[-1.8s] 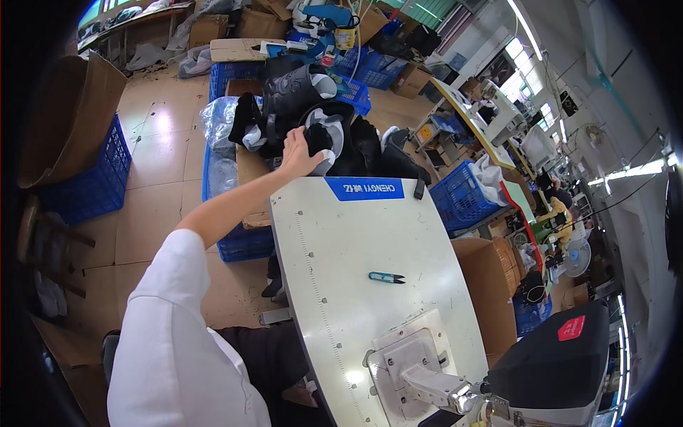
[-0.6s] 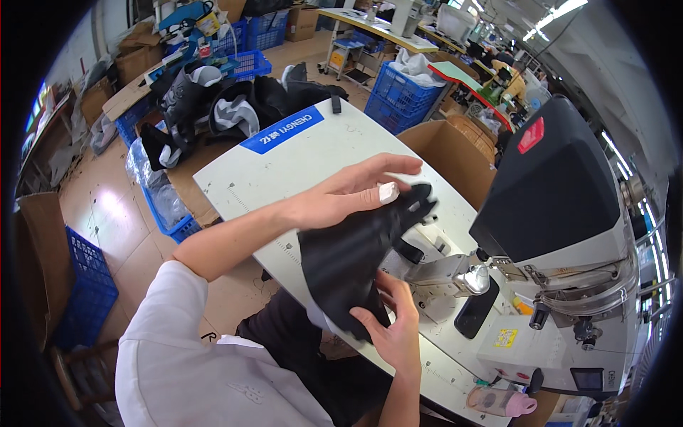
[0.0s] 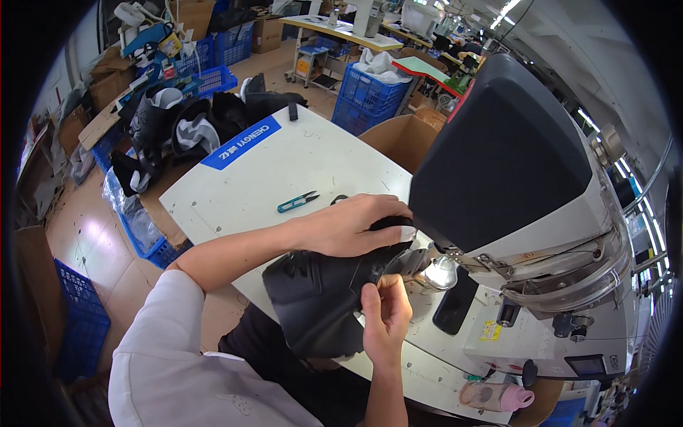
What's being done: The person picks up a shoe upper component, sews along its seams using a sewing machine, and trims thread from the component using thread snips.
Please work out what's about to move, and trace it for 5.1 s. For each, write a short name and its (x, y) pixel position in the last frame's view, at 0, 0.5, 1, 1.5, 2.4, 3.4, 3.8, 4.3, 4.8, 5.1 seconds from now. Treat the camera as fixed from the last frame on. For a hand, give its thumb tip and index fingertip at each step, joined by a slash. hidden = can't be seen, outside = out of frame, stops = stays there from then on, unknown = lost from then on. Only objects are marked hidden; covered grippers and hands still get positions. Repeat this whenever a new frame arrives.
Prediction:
black shoe upper: (326, 294) (369, 305) (369, 306) (373, 305) (390, 310) (387, 293) (381, 277) stops
left hand: (405, 234)/(408, 222) (423, 245)/(432, 236) (420, 250)/(427, 244) (416, 243)/(424, 241) (414, 235)/(421, 233) (353, 280)/(376, 245) (366, 340)/(368, 271) (372, 295)/(380, 240) (369, 280)/(384, 231) (376, 294)/(383, 242)
right hand: (367, 288)/(374, 291) (419, 300)/(416, 291) (412, 302)/(410, 289) (419, 307)/(409, 298) (434, 299)/(432, 293) (419, 293)/(423, 299) (418, 287)/(415, 297) (415, 298)/(430, 295) (406, 295)/(424, 292) (419, 294)/(433, 287)

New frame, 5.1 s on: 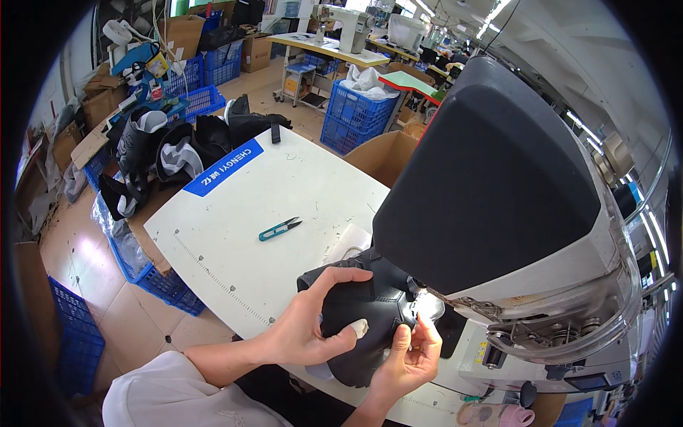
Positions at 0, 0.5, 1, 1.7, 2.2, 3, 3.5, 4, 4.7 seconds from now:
black shoe upper: (361, 306) (367, 314) (369, 307) (366, 310) (358, 298) (351, 294) (349, 282) (358, 305) (358, 320)
left hand: (355, 329)/(361, 274) (382, 363)/(368, 314) (378, 351)/(374, 308) (362, 296)/(387, 258) (383, 277)/(401, 255) (388, 256)/(401, 237) (392, 255)/(411, 238) (376, 262)/(383, 230) (405, 312)/(397, 292)
right hand: (404, 325)/(420, 317) (419, 327)/(430, 314) (422, 321)/(431, 308) (404, 313)/(419, 312) (389, 322)/(402, 319) (372, 316)/(363, 323) (368, 312)/(366, 311) (381, 321)/(376, 328) (391, 327)/(392, 332)

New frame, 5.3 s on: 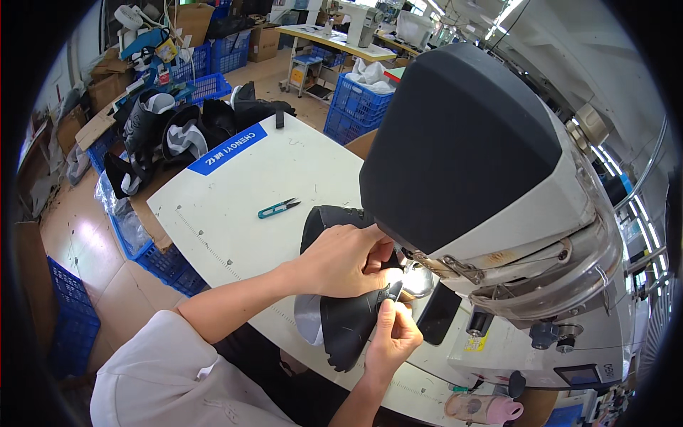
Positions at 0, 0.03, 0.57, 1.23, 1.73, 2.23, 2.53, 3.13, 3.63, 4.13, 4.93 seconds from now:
black shoe upper: (345, 294) (345, 294) (345, 292) (340, 287) (341, 285) (345, 282) (346, 281) (349, 277) (350, 266) stops
left hand: (381, 278)/(380, 257) (380, 278)/(383, 253) (385, 277)/(377, 254) (389, 300)/(369, 284) (387, 292)/(378, 278) (387, 278)/(387, 264) (389, 287)/(376, 272) (394, 285)/(388, 266) (358, 343)/(389, 294) (371, 339)/(393, 296) (390, 341)/(402, 297)
right hand: (384, 303)/(379, 309) (384, 304)/(379, 309) (394, 312)/(393, 306) (377, 324)/(369, 354) (393, 321)/(387, 353) (400, 313)/(389, 345) (401, 313)/(386, 343) (411, 307)/(390, 312) (410, 307)/(384, 312) (417, 305)/(386, 309) (428, 301)/(406, 311)

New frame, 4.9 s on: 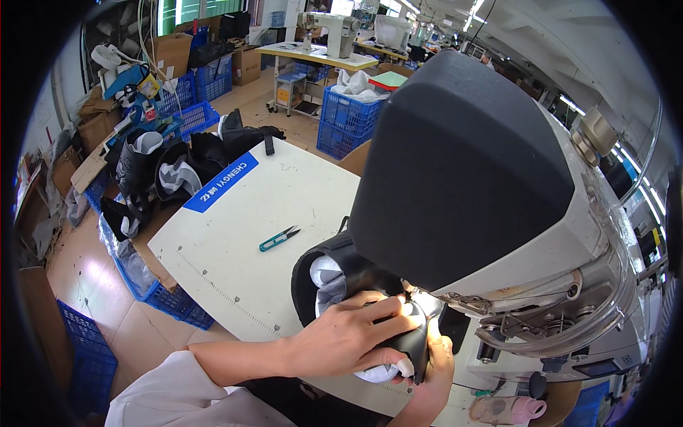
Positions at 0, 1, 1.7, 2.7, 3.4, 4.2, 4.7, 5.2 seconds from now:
black shoe upper: (355, 290) (355, 293) (355, 296) (357, 299) (372, 311) (374, 318) (373, 316) (369, 313)
left hand: (403, 365)/(411, 321) (400, 363)/(410, 320) (396, 331)/(412, 318) (401, 337)/(414, 322) (358, 304)/(342, 283) (390, 301)/(393, 257) (393, 299)/(399, 262) (391, 291)/(393, 249)
right hand: (439, 319)/(417, 331) (432, 327)/(405, 328) (640, 356)/(633, 357) unknown

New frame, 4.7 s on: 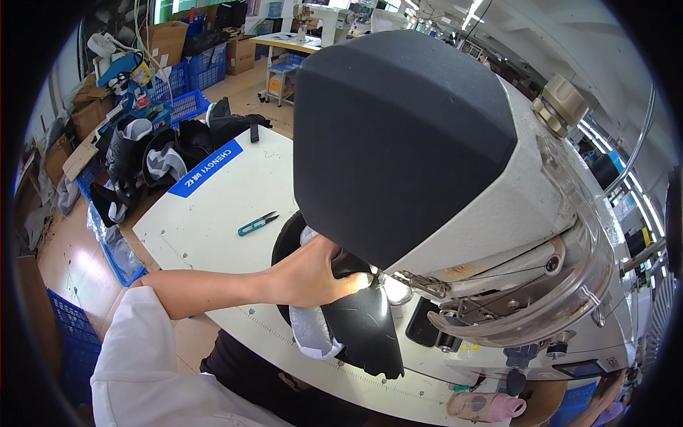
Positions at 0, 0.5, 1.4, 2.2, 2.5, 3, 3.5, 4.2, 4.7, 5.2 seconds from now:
black shoe upper: (341, 301) (338, 298) (338, 294) (337, 297) (339, 299) (338, 302) (339, 304) (337, 305) (336, 304) (331, 291)
left hand: (362, 284)/(370, 247) (361, 276)/(365, 235) (358, 274)/(366, 233) (358, 276)/(369, 240) (360, 279)/(369, 242) (360, 278)/(361, 251) (362, 280)/(361, 255) (362, 279)/(354, 254) (360, 276)/(354, 252) (323, 303)/(319, 288)
right hand: (628, 364)/(620, 365) (623, 366)/(617, 362) (596, 374)/(594, 369) (635, 363)/(631, 357) (616, 380)/(611, 369) unknown

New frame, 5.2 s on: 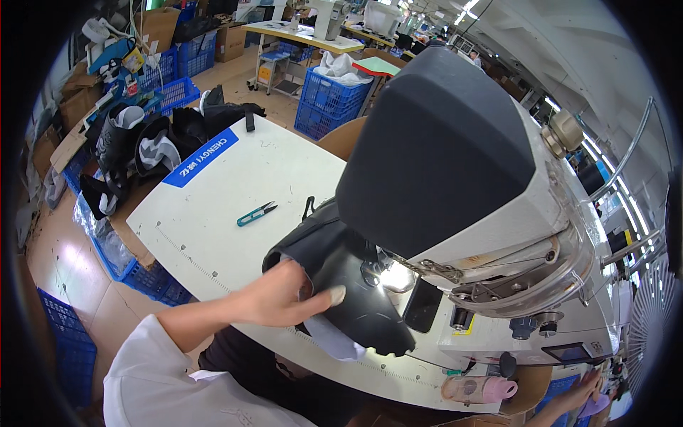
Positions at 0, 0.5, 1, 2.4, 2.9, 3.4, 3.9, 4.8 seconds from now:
black shoe upper: (339, 280) (332, 280) (321, 273) (281, 249) (265, 243) (272, 248) (261, 253) (269, 328)
teal thread snips: (256, 215) (262, 213) (288, 241) (203, 221) stops
left hand: (333, 291)/(326, 277) (262, 220)/(271, 206) (285, 247)/(298, 234) (235, 221)/(251, 216) (226, 185)/(234, 173) (235, 276)/(253, 271) (216, 302)/(229, 303) (282, 297)/(281, 283)
right hand: (600, 375)/(599, 365) (368, 324)/(398, 298) (340, 320)/(367, 304) (295, 302)/(317, 262) (291, 287)/(305, 274) (364, 313)/(341, 298) (311, 316)/(300, 315) (277, 357)/(296, 349)

